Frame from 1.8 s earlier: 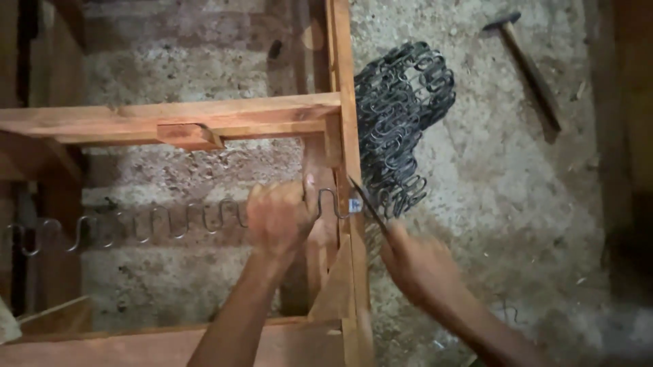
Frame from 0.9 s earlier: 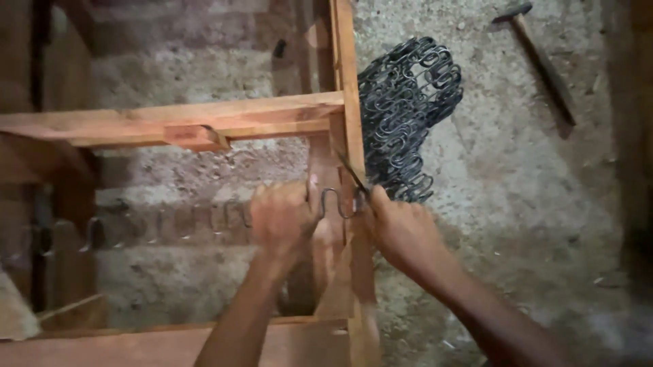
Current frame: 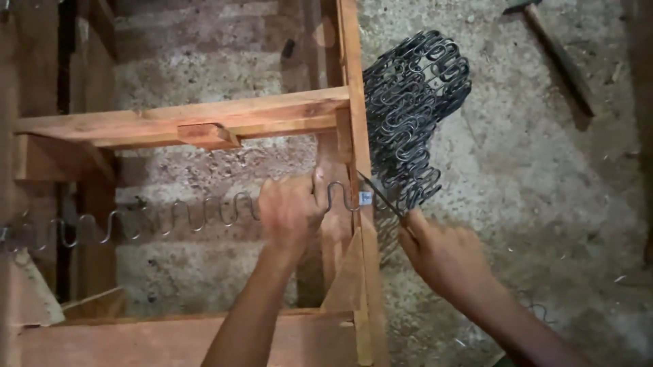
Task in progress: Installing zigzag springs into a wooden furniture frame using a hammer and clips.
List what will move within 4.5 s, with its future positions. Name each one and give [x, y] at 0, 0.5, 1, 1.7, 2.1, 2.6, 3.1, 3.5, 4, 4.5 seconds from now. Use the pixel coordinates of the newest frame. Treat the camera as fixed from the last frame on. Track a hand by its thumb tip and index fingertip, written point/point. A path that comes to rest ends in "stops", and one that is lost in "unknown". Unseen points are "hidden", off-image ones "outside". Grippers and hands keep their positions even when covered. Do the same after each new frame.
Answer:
dark-bladed knife: [385, 200] [368, 179] [370, 174] [394, 208] [377, 195] [392, 209] [373, 184] [392, 206] [376, 196] [366, 170]
right hand: [401, 232]/[414, 228] [380, 216]/[394, 211] [380, 210]/[397, 211] [400, 230]/[412, 219] [393, 227]/[406, 223] [397, 230]/[411, 223] [387, 214]/[396, 207] [394, 231]/[408, 224] [385, 219]/[400, 216] [376, 207]/[390, 201]

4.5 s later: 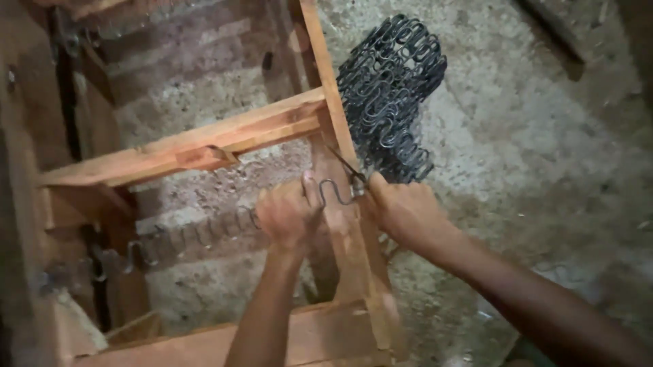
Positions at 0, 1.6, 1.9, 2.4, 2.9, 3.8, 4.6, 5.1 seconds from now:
dark-bladed knife: [352, 170] [382, 95] [373, 115] [380, 103] [396, 152] hidden [371, 192] [371, 191]
left hand: [311, 177]/[307, 196] [339, 165]/[337, 176] [314, 182]/[309, 185] [311, 194]/[296, 197] [307, 188]/[294, 200] [317, 208]/[307, 213] [312, 188]/[306, 208] [313, 186]/[307, 205]
right hand: [368, 204]/[380, 196] [387, 128]/[398, 104] [386, 147]/[399, 118] [383, 158]/[383, 138] [406, 178]/[413, 182] unknown

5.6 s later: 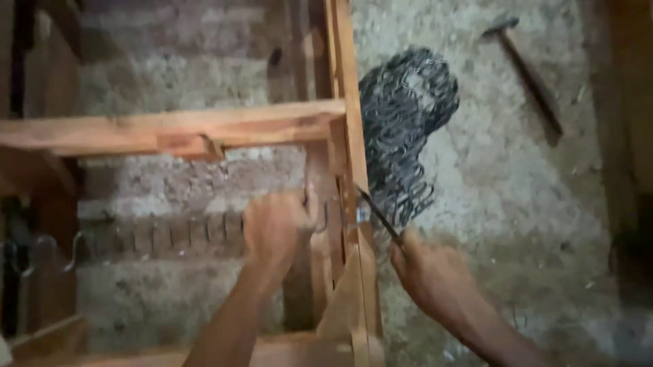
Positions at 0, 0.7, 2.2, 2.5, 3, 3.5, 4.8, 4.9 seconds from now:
dark-bladed knife: [381, 216] [361, 190] [381, 221] [360, 192] [378, 212] [363, 198] [441, 165] [447, 168]
right hand: [387, 239]/[404, 237] [371, 224]/[387, 221] [396, 253]/[409, 250] [373, 227]/[389, 225] [380, 239]/[394, 231] [380, 238]/[394, 232] [408, 190]/[413, 174] [404, 191]/[410, 175]

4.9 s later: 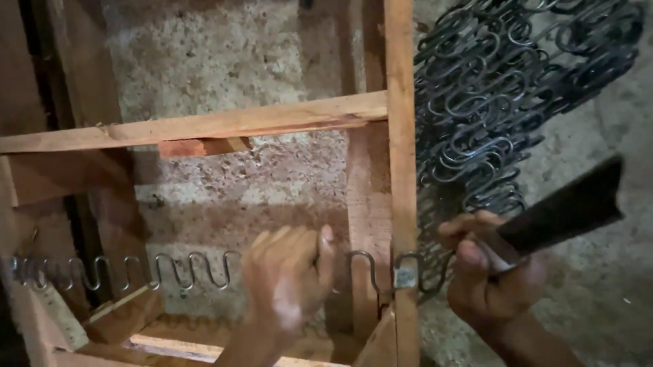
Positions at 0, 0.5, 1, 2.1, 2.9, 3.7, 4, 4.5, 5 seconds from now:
dark-bladed knife: [551, 216] [549, 230] [531, 170] [410, 246] [419, 251] [391, 222] [393, 225] [388, 235] [412, 253]
left hand: [327, 228]/[315, 253] [328, 224]/[313, 254] [328, 234]/[315, 258] [332, 234]/[320, 250] [328, 230]/[315, 244] [328, 225]/[316, 235] [325, 230]/[318, 241] [319, 240]/[314, 253] [318, 239]/[310, 256]
right hand: [466, 242]/[480, 216] [475, 241]/[497, 218] [475, 235]/[486, 218] [427, 301]/[445, 281] [424, 290]/[448, 288] [418, 278]/[432, 268] [417, 286]/[432, 276] [407, 283]/[420, 267] [419, 292]/[432, 279]

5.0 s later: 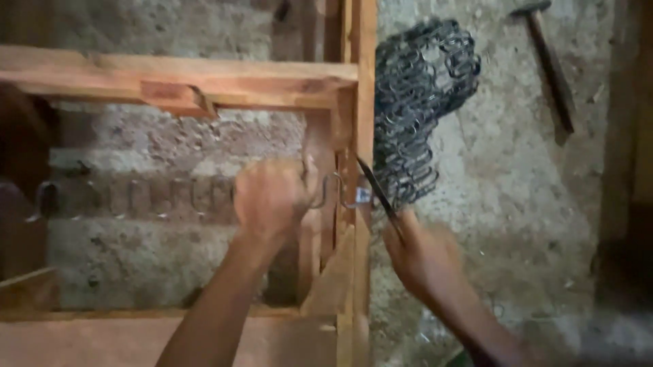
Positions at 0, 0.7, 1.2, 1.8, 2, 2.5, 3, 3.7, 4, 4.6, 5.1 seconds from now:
dark-bladed knife: [380, 194] [374, 186] [373, 169] [369, 173] [363, 168] [374, 189] [383, 202] [373, 184] [376, 196] [381, 200] [376, 187]

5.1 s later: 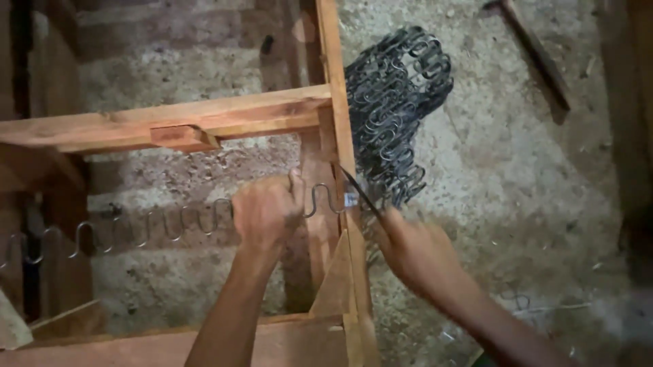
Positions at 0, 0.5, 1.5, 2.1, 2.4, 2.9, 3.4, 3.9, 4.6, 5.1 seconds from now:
dark-bladed knife: [363, 195] [397, 193] [377, 197] [360, 196] [360, 195] [369, 207] [349, 180] [347, 184] [363, 198] [355, 194]
right hand: [374, 225]/[384, 215] [412, 236]/[416, 229] [396, 235]/[399, 214] [377, 236]/[389, 221] [374, 233]/[388, 224] [375, 232]/[386, 226] [365, 219]/[377, 215] [362, 223]/[377, 218] [369, 229]/[383, 225] [364, 224]/[375, 217]

